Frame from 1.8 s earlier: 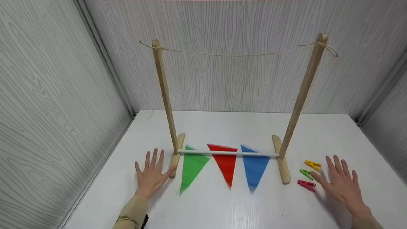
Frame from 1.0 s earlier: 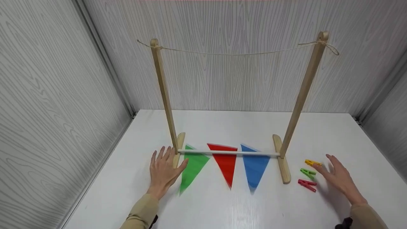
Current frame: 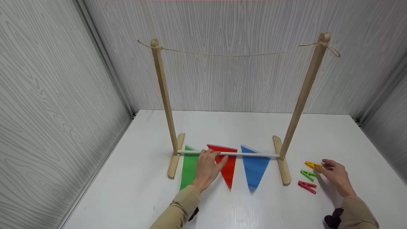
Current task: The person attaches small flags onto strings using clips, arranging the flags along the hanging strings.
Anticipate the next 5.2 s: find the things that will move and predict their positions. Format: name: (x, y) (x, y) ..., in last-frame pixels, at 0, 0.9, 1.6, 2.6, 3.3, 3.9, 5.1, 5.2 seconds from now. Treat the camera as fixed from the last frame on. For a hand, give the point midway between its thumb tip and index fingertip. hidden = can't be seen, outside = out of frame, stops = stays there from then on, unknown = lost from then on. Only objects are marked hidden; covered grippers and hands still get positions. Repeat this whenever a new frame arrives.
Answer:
blue triangular flag: (254, 166) (254, 166) (255, 169) (258, 176) (260, 178) (257, 180) (251, 170) (250, 168)
left hand: (222, 152) (245, 161) (245, 165) (251, 166) (251, 157) (250, 160) (246, 146) (246, 146)

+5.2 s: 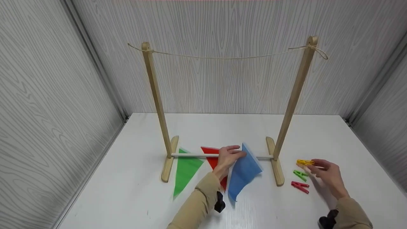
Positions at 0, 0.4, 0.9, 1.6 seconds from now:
blue triangular flag: (244, 169) (245, 165) (248, 157) (251, 147)
yellow clip: (305, 162) (304, 155) (301, 147) (302, 129)
left hand: (240, 147) (240, 143) (242, 139) (243, 128)
right hand: (306, 159) (306, 151) (302, 144) (306, 126)

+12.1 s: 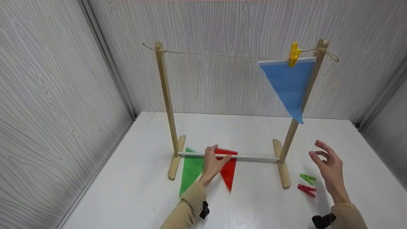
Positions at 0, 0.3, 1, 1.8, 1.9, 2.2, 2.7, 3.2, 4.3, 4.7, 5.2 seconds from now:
red triangular flag: (228, 166) (228, 166) (228, 166) (228, 166) (226, 165) (227, 166) (229, 168) (227, 170) (229, 170) (227, 171) (227, 176)
left hand: (221, 147) (220, 154) (218, 157) (218, 162) (219, 163) (220, 164) (220, 166) (218, 166) (220, 161) (219, 163) (223, 163)
right hand: (310, 143) (310, 156) (311, 171) (311, 174) stops

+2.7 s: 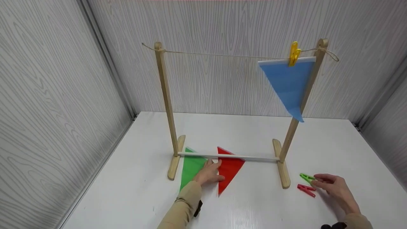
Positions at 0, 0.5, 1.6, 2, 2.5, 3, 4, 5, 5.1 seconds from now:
red triangular flag: (228, 168) (227, 170) (229, 170) (227, 171) (227, 176) (228, 176) (223, 177) (220, 178) (220, 179)

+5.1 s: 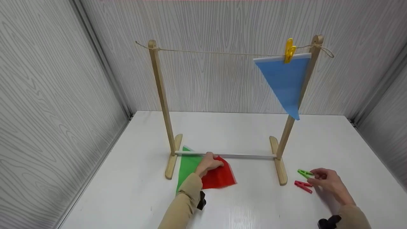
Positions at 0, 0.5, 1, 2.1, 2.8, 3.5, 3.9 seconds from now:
red triangular flag: (218, 177) (218, 174) (218, 170) (221, 159) (218, 155) (222, 148) (223, 143)
green clip: (306, 174) (305, 172) (307, 166) (300, 157) (297, 150) (291, 146) (288, 141)
left hand: (218, 160) (218, 157) (218, 153) (215, 140) (213, 133) (212, 129) (211, 126)
right hand: (306, 173) (307, 169) (307, 163) (301, 153) (300, 145) (294, 140) (293, 138)

